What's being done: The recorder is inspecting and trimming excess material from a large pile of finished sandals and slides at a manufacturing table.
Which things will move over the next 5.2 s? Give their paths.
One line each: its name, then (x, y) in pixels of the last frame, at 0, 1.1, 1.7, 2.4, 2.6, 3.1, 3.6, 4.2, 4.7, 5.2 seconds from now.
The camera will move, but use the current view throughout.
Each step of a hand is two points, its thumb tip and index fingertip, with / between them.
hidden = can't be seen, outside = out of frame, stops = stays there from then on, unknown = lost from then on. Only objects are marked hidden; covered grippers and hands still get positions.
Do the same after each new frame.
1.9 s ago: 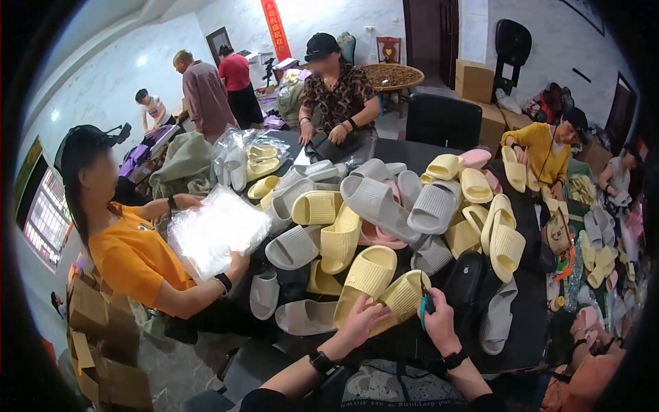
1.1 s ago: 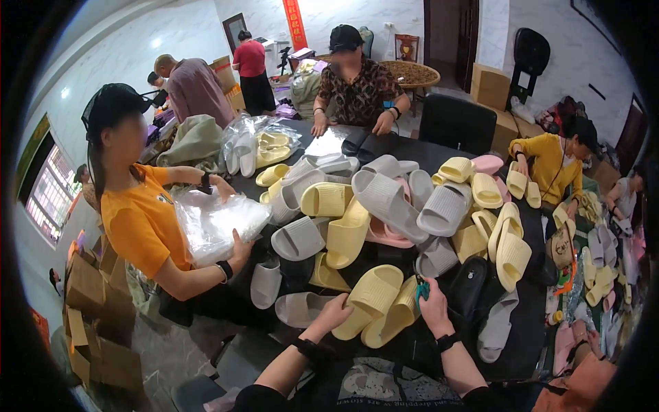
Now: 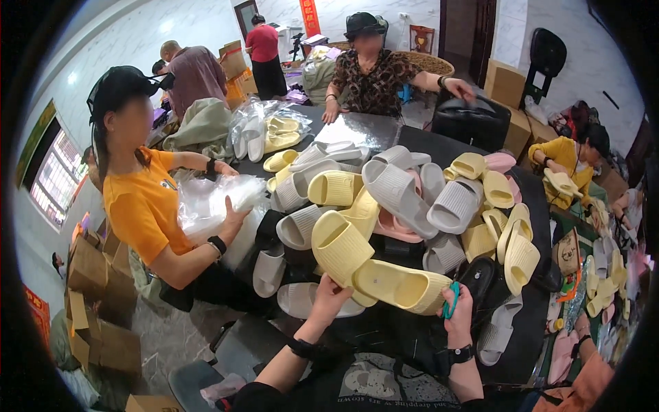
teal-handled scissors: (451, 297) (446, 306) (455, 300) (503, 263) (477, 274) (444, 294) (412, 313) hidden hidden hidden
stack of clear plastic bags: (216, 203) (216, 203) (216, 203) (216, 203) (216, 203) (216, 203) (216, 203) (393, 222) (370, 283) (397, 281)
yellow slide sandal: (343, 252) (370, 241) (378, 232) (517, 209) (509, 188) stops
yellow slide sandal: (402, 286) (406, 286) (410, 290) (514, 223) (522, 193) stops
left hand: (352, 288)/(343, 271) (388, 284)/(378, 261) (387, 262)/(384, 241) (354, 246)/(354, 241) (354, 232)/(352, 227) (352, 232)/(348, 225) (297, 281)/(298, 278) (380, 318)/(383, 284) (378, 335)/(384, 303) (346, 309)/(352, 276)
right hand: (447, 287)/(449, 285) (443, 292)/(447, 287) (442, 298)/(444, 287) (511, 251)/(508, 249) (475, 264)/(478, 259) (435, 290)/(439, 281) (406, 316)/(413, 300) (383, 327)/(383, 317) (385, 336)/(385, 328) (517, 314)/(522, 299)

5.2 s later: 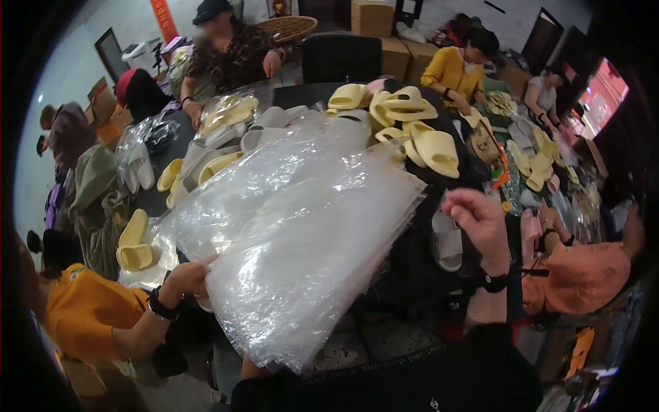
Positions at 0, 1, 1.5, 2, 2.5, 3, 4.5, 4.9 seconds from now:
stack of clear plastic bags: (299, 232) (353, 177) (393, 185) (505, 155) (550, 172) (569, 171) (566, 178) (562, 173)
left hand: (284, 284)/(272, 250) (220, 280)/(220, 251) (227, 266)/(229, 239) (318, 243)/(328, 210) (440, 264)/(442, 245) (479, 254)/(475, 246) (489, 244)/(489, 242) (532, 209)/(535, 211)
right hand: (451, 212)/(448, 196) (325, 268)/(323, 220) (396, 283)/(404, 219) (438, 199)/(450, 160) (509, 184)/(509, 162) (529, 186)/(528, 169) (528, 192)/(533, 178) (551, 206)/(557, 196)

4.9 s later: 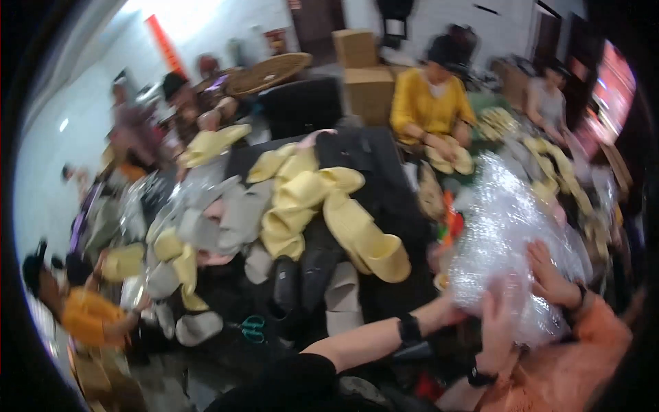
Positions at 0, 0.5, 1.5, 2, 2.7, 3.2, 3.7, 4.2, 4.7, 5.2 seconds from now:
teal-handled scissors: (250, 329) (250, 329) (250, 332) (255, 338) (242, 331) (215, 323) (227, 338) stops
stack of clear plastic bags: (510, 252) (566, 243) hidden hidden hidden hidden hidden hidden hidden hidden
yellow slide sandal: hidden hidden (159, 260) (159, 260) (182, 253) (155, 263) (177, 288) (187, 289) stops
yellow slide sandal: hidden hidden hidden hidden (173, 225) (171, 280) (184, 299) stops
left hand: (470, 293)/(480, 293) (379, 311)/(387, 314) (192, 327)/(199, 325) (165, 295)/(168, 292) (161, 248)/(163, 250) (156, 272)/(160, 265) (186, 320)/(186, 316) (202, 328)/(200, 320) (209, 331)/(206, 322) (210, 333)/(211, 330)
right hand: (490, 298)/(506, 281) (410, 324)/(411, 313) (261, 334)/(252, 319) (261, 342)/(256, 327) (242, 332)/(243, 325) (219, 332)/(216, 312) (226, 346)/(227, 335) (228, 348)/(230, 340) stops

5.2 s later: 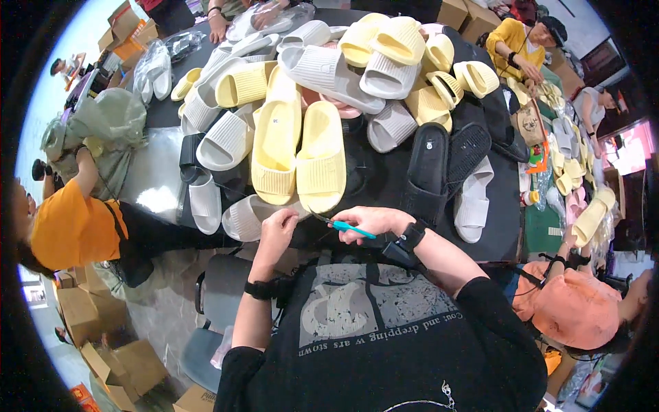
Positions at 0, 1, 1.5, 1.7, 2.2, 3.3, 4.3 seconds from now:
teal-handled scissors: (345, 227) (350, 211) (364, 208) (372, 212) (392, 209) (378, 212) (394, 189)
yellow slide sandal: (275, 152) (276, 151) (275, 141) (277, 135) (285, 182) (286, 165) (328, 166)
yellow slide sandal: (321, 157) (321, 157) (321, 157) (327, 156) (314, 143) (342, 207) (330, 217)
left hand: (295, 218)/(295, 213) (271, 269)/(270, 267) (289, 198)/(286, 172) (296, 177)/(296, 148) (306, 178)/(302, 167) (312, 203)/(298, 176) (327, 212)/(326, 191)
right hand: (343, 241)/(330, 230) (346, 225)/(335, 210) (359, 220)/(350, 204) (367, 224)/(360, 208) (384, 223)/(379, 197) (375, 218)/(377, 194) (384, 187)/(399, 164)

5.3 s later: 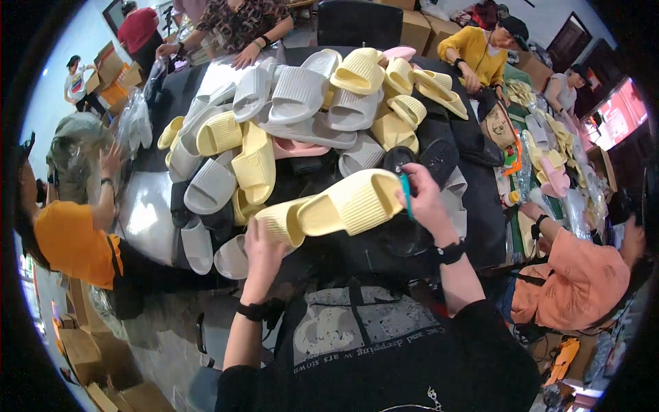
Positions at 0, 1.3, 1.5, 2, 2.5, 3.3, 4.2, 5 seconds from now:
teal-handled scissors: (406, 191) (433, 199) (412, 219) (381, 222) (334, 246) (333, 241) (319, 247) (337, 220)
yellow slide sandal: (352, 203) (436, 118) stops
yellow slide sandal: (280, 225) (409, 110) stops
gray slide sandal: (253, 91) (254, 87) (253, 89) (265, 114) (269, 183) (269, 195) (270, 199) (268, 193)
gray slide sandal: (301, 93) (301, 93) (301, 93) (316, 109) (315, 219) stops
left hand: (281, 245)/(269, 220) (268, 123)/(267, 106) (271, 117)/(271, 101) (277, 152)/(277, 139) (276, 220)/(276, 209) (270, 248)/(267, 238) (257, 265)/(256, 258) (266, 250)/(264, 238)
right hand: (396, 192)/(402, 170) (430, 190)/(433, 184) (406, 214)/(405, 202) (370, 235)/(368, 208) (325, 255)/(318, 244) (332, 249)/(327, 237) (324, 249)/(315, 238) (337, 223)/(335, 207)

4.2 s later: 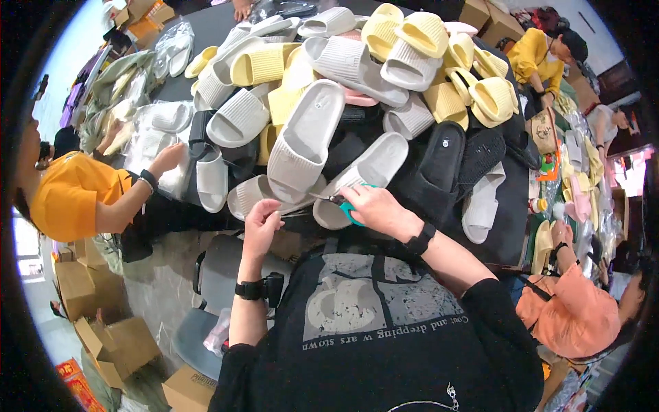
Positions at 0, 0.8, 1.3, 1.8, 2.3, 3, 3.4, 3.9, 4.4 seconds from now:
teal-handled scissors: (348, 203) (374, 178) (372, 184) (376, 185) (400, 184) (385, 196) (387, 186) (390, 176) (415, 170)
gray slide sandal: (305, 141) (306, 135) (324, 135) (322, 154) (271, 97) (272, 123) (289, 135) (316, 149) (323, 135)
gray slide sandal: (362, 177) (362, 177) (362, 177) (395, 168) (318, 181) (414, 172) (428, 192) (362, 235) (355, 214)
left hand: (275, 211)/(276, 203) (290, 196)/(291, 182) (334, 173)/(347, 163) (338, 191)/(345, 185) (276, 144)/(274, 130) (291, 173)/(276, 144) (309, 183)/(298, 155) (335, 198)/(334, 179) (338, 183)/(331, 174)
right hand: (352, 207)/(346, 193) (373, 182)/(374, 165) (366, 189)/(371, 171) (372, 187)/(378, 167) (386, 188)/(397, 157) (384, 194)/(391, 170) (382, 189)/(389, 167) (381, 179)/(388, 158) (404, 164)/(419, 144)

